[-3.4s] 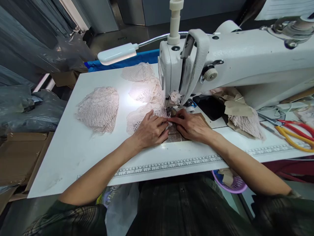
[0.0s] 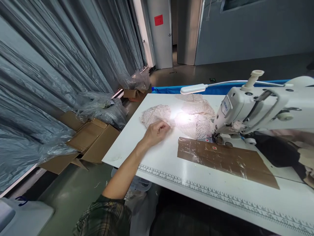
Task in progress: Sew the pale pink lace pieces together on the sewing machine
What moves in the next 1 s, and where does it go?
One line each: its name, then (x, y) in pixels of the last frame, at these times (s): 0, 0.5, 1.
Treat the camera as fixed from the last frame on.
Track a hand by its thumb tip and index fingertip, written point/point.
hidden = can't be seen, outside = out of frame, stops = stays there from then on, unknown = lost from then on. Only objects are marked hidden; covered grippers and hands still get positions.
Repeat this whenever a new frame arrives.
pale pink lace piece: (159, 117) (184, 160) (189, 163)
left hand: (170, 130)/(169, 133) (186, 141)/(185, 138) (201, 153)/(201, 152)

